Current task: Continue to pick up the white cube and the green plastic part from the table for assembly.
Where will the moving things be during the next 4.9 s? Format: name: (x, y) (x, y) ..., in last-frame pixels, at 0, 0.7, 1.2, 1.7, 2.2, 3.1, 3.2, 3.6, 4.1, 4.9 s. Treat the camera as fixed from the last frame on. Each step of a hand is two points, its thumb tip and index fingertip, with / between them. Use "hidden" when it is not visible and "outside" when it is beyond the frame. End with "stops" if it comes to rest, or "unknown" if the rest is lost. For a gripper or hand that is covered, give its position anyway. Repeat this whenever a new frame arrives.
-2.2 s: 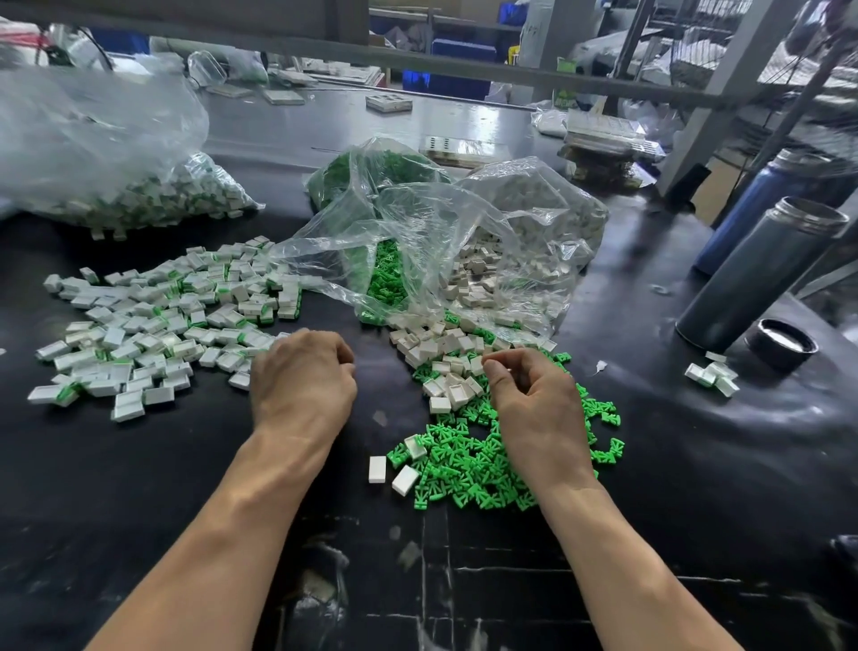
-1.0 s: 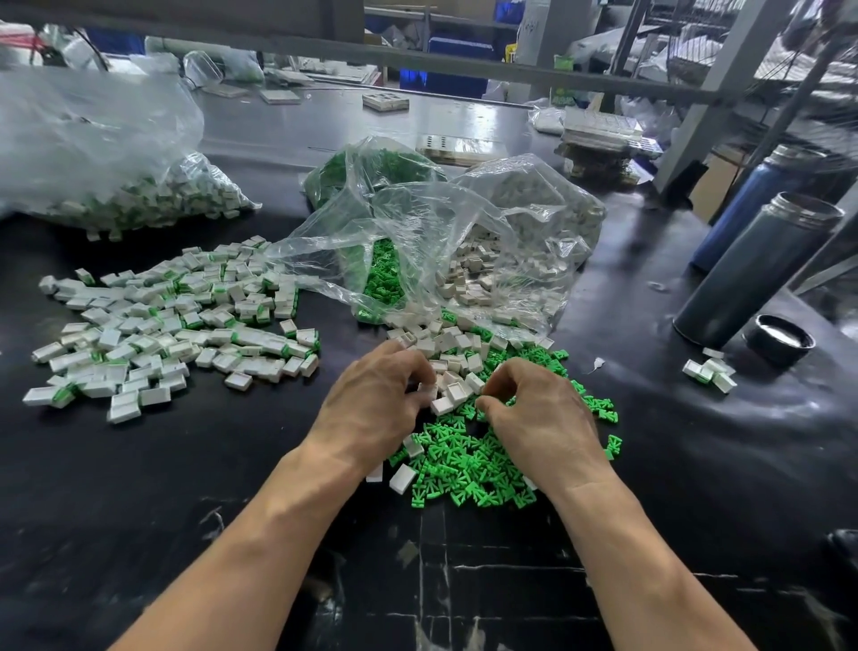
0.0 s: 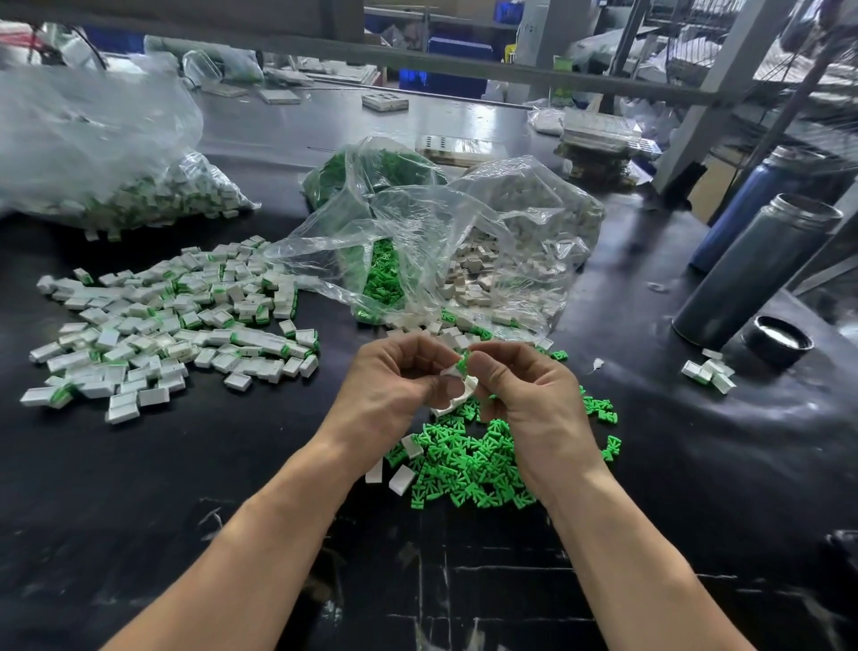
white plastic cube: (450, 370) (454, 374) (451, 367) (449, 371) (448, 372) (473, 370) (477, 373) (485, 377) stops
green plastic clip: (463, 364) (464, 360) (462, 362) (458, 364) (456, 367) (487, 364) (488, 368) stops
left hand: (466, 384)/(461, 369) (471, 390)/(462, 374) (460, 379)/(462, 365) (459, 377)/(458, 374) (455, 377)/(459, 374) (480, 376)/(477, 372) (484, 378)/(481, 373) (491, 384)/(491, 375) (495, 381)/(497, 376) (488, 377)/(493, 373)
right hand: (467, 356)/(467, 356) (468, 357)/(473, 358) (469, 363)/(470, 359) (464, 366)/(463, 365) (462, 366)/(460, 369) (507, 324)/(460, 405) (497, 329)/(460, 406) (506, 331)/(487, 406) (497, 345)/(458, 396) (504, 333)/(442, 354)

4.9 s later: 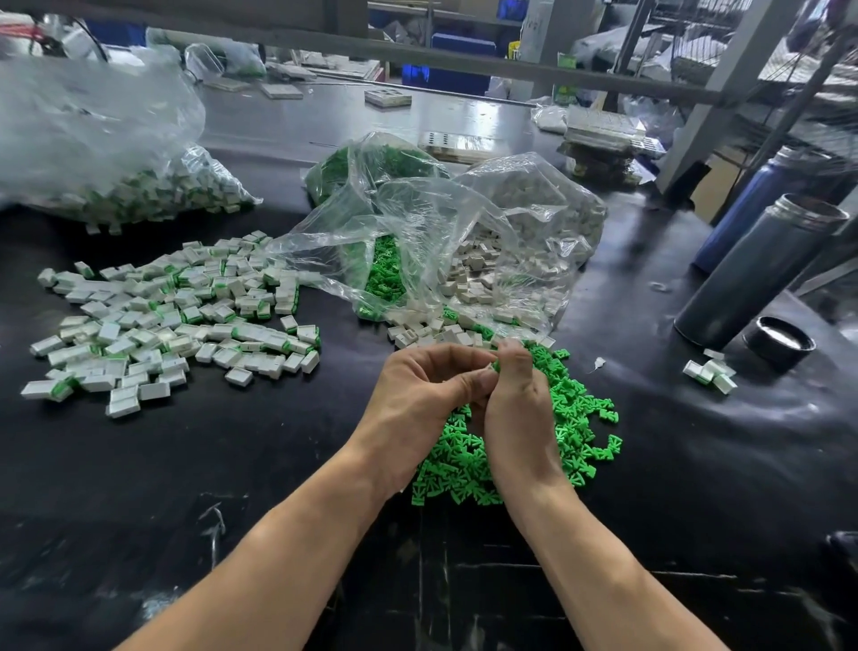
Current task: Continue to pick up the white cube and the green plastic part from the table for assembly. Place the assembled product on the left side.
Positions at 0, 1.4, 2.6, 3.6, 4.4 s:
white plastic cube: (488, 369) (480, 368) hidden (321, 368) (321, 368)
white plastic cube: hidden hidden hidden (450, 394) (450, 368)
left hand: (491, 375)/(495, 371) (485, 374)/(490, 372) (399, 358)/(400, 355) (474, 399)/(440, 399) (458, 379)/(447, 368)
right hand: (507, 331)/(445, 351) (500, 334)/(444, 377) (476, 354)/(475, 368) (490, 384)/(495, 391) (464, 408)/(482, 408)

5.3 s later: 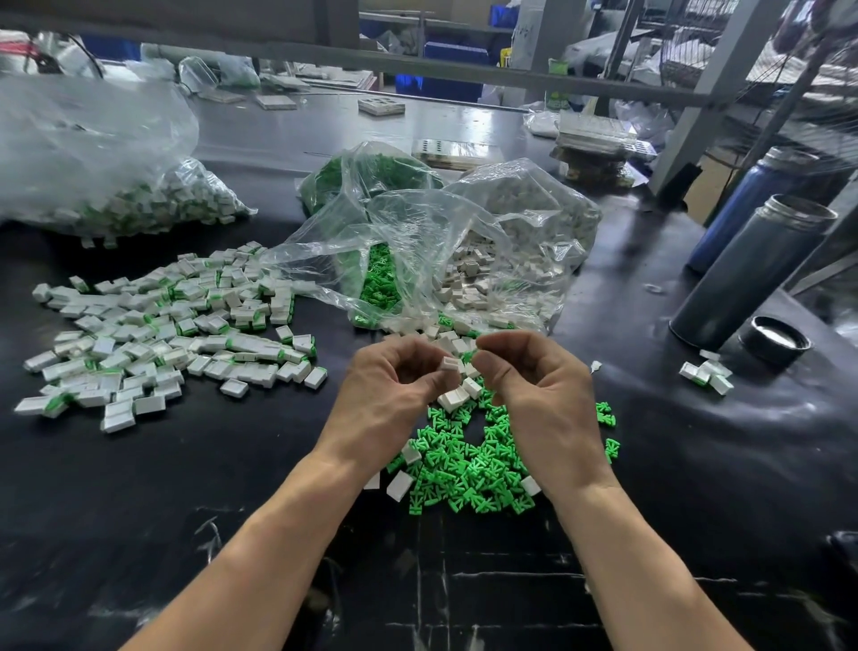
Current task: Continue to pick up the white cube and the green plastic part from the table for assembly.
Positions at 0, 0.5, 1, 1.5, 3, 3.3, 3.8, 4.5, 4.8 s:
white plastic cube: (450, 364) (451, 369) (448, 372) (449, 376) (469, 381) stops
green plastic clip: (473, 354) (460, 364) (460, 365) (460, 367) (483, 372) (490, 378) (493, 377) (483, 377) (477, 374)
left hand: (460, 375)/(454, 370) (461, 380)/(462, 377) (458, 385)/(456, 371) (442, 385)/(459, 360) (470, 388)/(474, 379) (485, 389)/(484, 383) stops
right hand: (474, 357)/(478, 346) (464, 369)/(467, 358) (461, 368)/(464, 367) (457, 378)/(459, 386) (510, 326)/(458, 394) (507, 341)/(444, 376) (513, 338)/(452, 389) (505, 352)/(459, 390) (501, 354)/(459, 390)

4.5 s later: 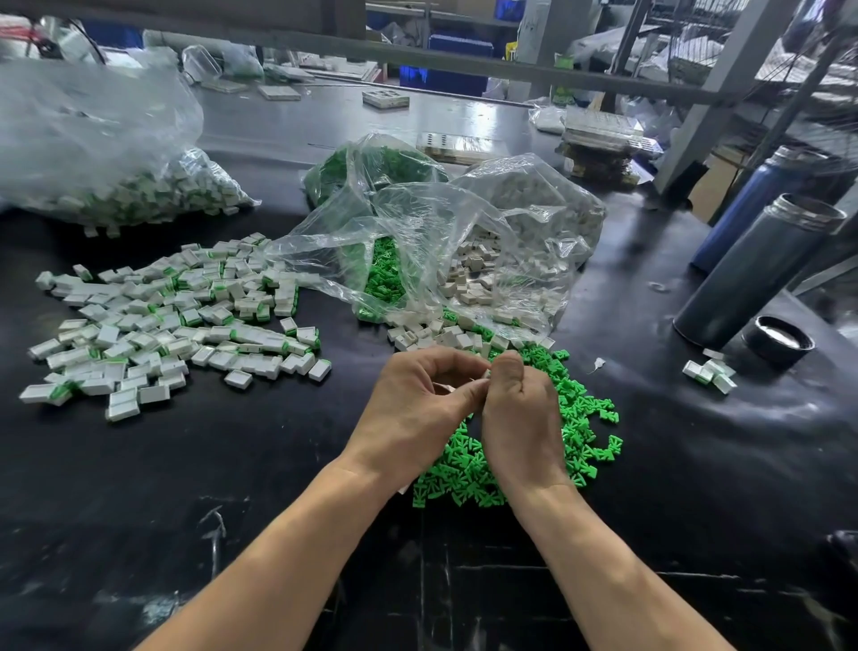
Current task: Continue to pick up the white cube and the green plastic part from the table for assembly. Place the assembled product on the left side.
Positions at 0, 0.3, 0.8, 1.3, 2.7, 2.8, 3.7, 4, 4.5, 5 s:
white plastic cube: (483, 377) (479, 379) (477, 379) (455, 359) hidden hidden hidden hidden hidden hidden
green plastic clip: (488, 372) (482, 368) (473, 362) (464, 355) hidden hidden hidden hidden hidden hidden
left hand: (494, 379)/(493, 373) (490, 382)/(491, 374) (487, 381)/(490, 375) (460, 367)/(468, 360) (353, 355)/(349, 346) (338, 358)/(338, 345) (442, 377)/(430, 364) (435, 368)/(431, 370) (452, 354)/(461, 366) (478, 403)/(478, 379)
right hand: (511, 347)/(464, 384) (507, 348)/(463, 384) (506, 349)/(462, 381) (486, 343)/(473, 359) (470, 364)/(472, 378) (475, 367)/(476, 377) (481, 376)/(481, 366) (455, 387)/(453, 365) (471, 354)/(477, 359) (489, 353)/(485, 344)

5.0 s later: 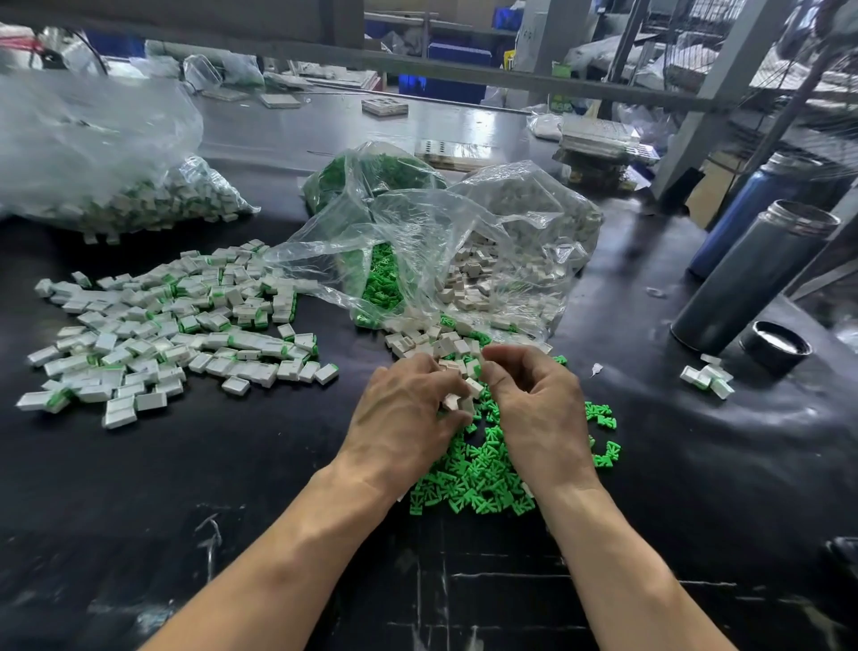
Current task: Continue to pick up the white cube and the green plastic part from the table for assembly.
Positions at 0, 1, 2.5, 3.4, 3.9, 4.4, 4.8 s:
white plastic cube: (452, 400) (443, 357) (462, 372) (455, 368) (467, 371) stops
left hand: (475, 409)/(475, 385) (452, 361)/(451, 347) (473, 386)/(468, 368) (455, 381)/(467, 379) (471, 374)/(469, 372) (482, 380)/(482, 378) (476, 378)/(480, 378)
right hand: (486, 360)/(481, 350) (470, 365)/(470, 355) (477, 358)/(479, 350) (468, 372)/(461, 371) (501, 333)/(454, 404) (497, 340)/(446, 393) (502, 345)/(452, 375)

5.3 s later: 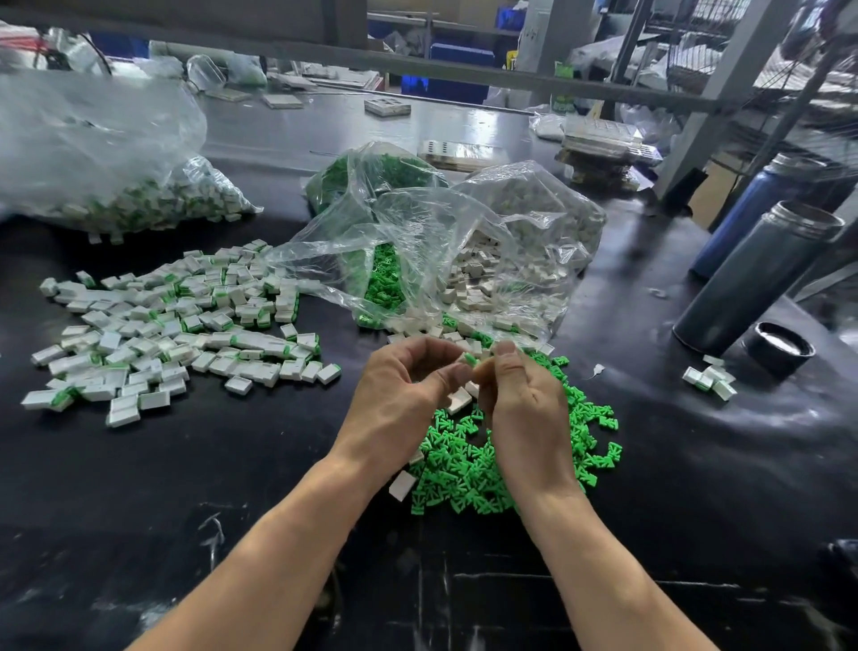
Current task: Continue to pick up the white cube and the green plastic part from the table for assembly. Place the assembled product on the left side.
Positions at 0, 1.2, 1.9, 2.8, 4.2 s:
white plastic cube: (461, 362) hidden (327, 374) stops
white plastic cube: hidden hidden hidden (443, 396) (461, 364)
left hand: (467, 367)/(468, 364) (371, 363)/(368, 356) (434, 391)/(429, 386) (471, 405)/(454, 393) (460, 366)/(457, 351)
right hand: (506, 336)/(467, 372) (475, 361)/(474, 377) (459, 386)/(460, 388) (491, 353)/(490, 358) (478, 361)/(473, 348)

